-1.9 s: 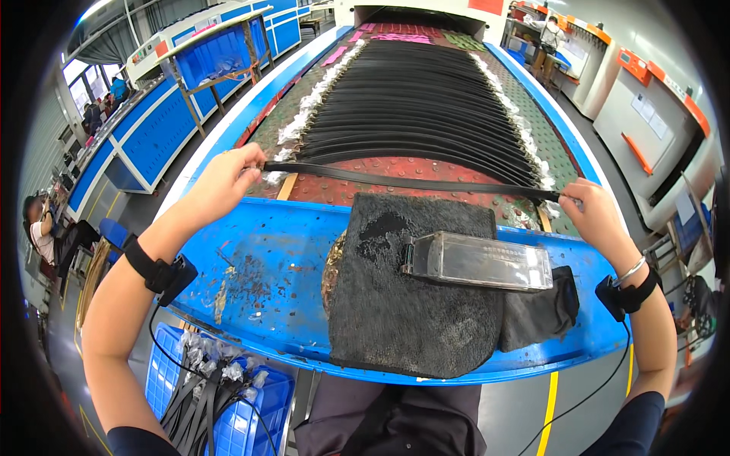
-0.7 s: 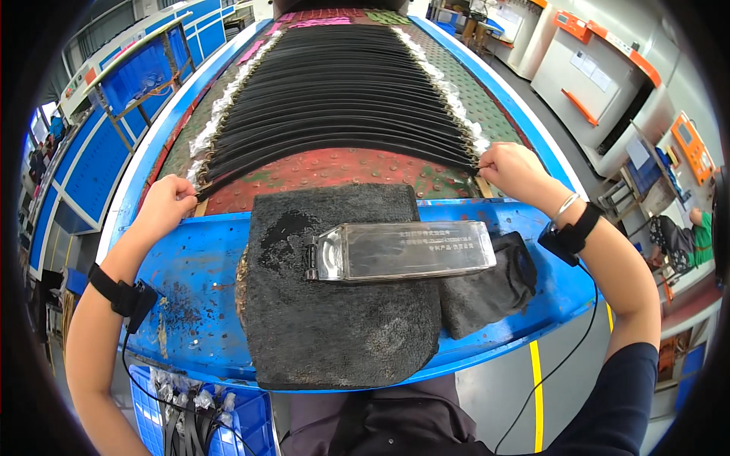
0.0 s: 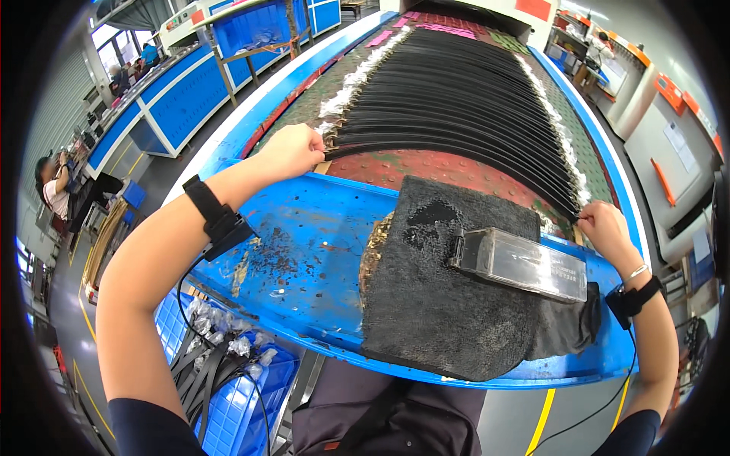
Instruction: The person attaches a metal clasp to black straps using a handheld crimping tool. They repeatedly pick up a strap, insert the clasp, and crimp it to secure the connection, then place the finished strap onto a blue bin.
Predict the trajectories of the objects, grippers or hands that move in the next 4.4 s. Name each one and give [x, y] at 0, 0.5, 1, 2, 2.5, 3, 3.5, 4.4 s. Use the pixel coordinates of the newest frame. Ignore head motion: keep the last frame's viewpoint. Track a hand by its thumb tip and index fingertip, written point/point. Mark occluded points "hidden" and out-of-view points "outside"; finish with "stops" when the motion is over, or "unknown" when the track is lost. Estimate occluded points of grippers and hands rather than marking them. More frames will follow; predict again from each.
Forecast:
black strap with wrapped clasps: [454, 150] [456, 149] [487, 158] hidden hidden hidden hidden hidden
black strap with metal clasps: hidden hidden hidden [205, 394] [202, 416] [262, 449] [271, 447] [286, 450]
small bunch of black straps: hidden hidden hidden hidden hidden hidden [197, 384] [143, 338]
left hand: [318, 157]/[315, 157] [322, 156]/[319, 156] [315, 158]/[314, 144] [212, 404]/[201, 392] [224, 384]/[216, 382] [237, 377]/[225, 366] [205, 398]/[195, 390] [131, 357]/[117, 344]
right hand: [584, 225]/[586, 222] [586, 224]/[587, 223] [591, 228]/[592, 220] [540, 397]/[532, 397] [460, 406]/[460, 402] outside/[352, 449] [365, 445]/[368, 440] [375, 446]/[375, 444]

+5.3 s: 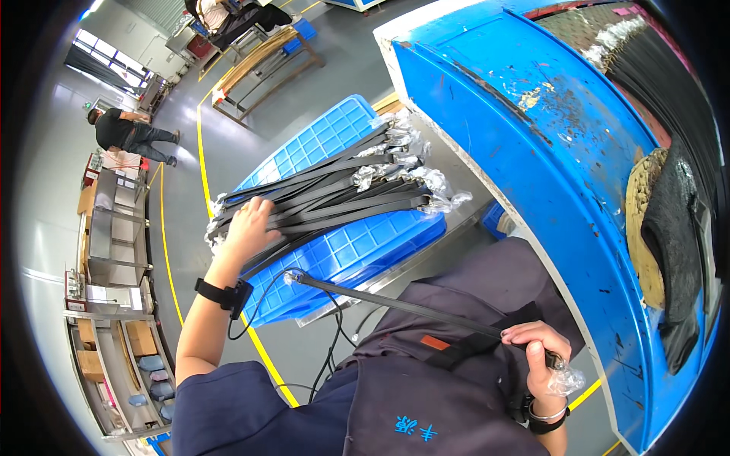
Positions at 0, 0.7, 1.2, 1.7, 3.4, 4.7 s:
black strap with metal clasps: [416, 309] [533, 363] [563, 395] [591, 399] [527, 325] [544, 351]
left hand: [276, 235]/[270, 207] [443, 307]/[435, 297] [511, 318]/[545, 309] [468, 283]/[451, 297] [523, 326]/[533, 311] [518, 345]/[527, 339]

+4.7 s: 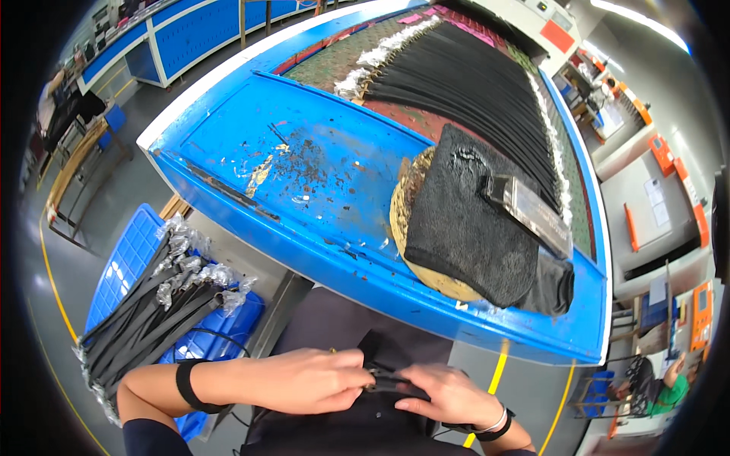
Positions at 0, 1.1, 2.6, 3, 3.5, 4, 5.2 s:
black strap with metal clasps: [390, 384] [393, 391] [441, 416] [447, 417] [446, 417] [407, 389] [498, 370]
clear box-shaped roller tool: [533, 214] [533, 214] [485, 378] [490, 380] [494, 383] [491, 384] [548, 225]
left hand: [354, 396]/[362, 385] [334, 390]/[360, 373] [355, 400]/[378, 393] [363, 401]/[382, 394] [363, 399]/[378, 392] [372, 402]/[370, 393] [339, 393]/[345, 383]
right hand: [399, 401]/[401, 377] [410, 402]/[419, 390] [549, 393]/[550, 323] [547, 399]/[551, 327] [543, 408]/[559, 338] [556, 397]/[552, 323] [594, 245]/[589, 212]

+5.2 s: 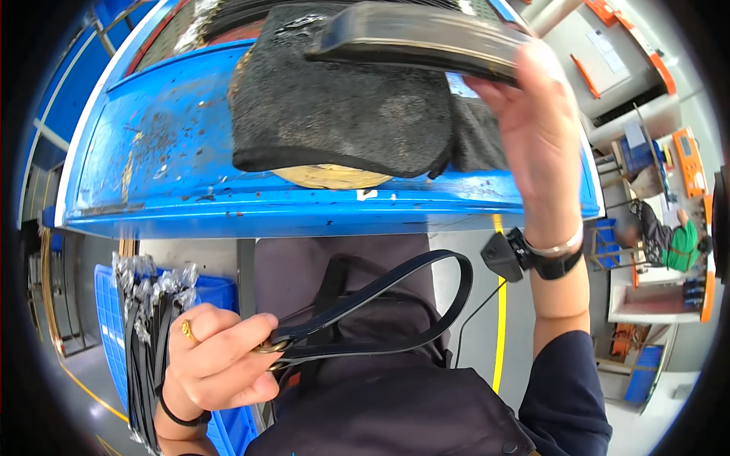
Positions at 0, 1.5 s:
black strap with metal clasps: [462, 268] [450, 234]
clear box-shaped roller tool: [424, 41] [432, 76]
left hand: [272, 360]/[273, 346] [316, 354]/[318, 336]
right hand: [527, 58]/[506, 28] [440, 367]/[402, 308]

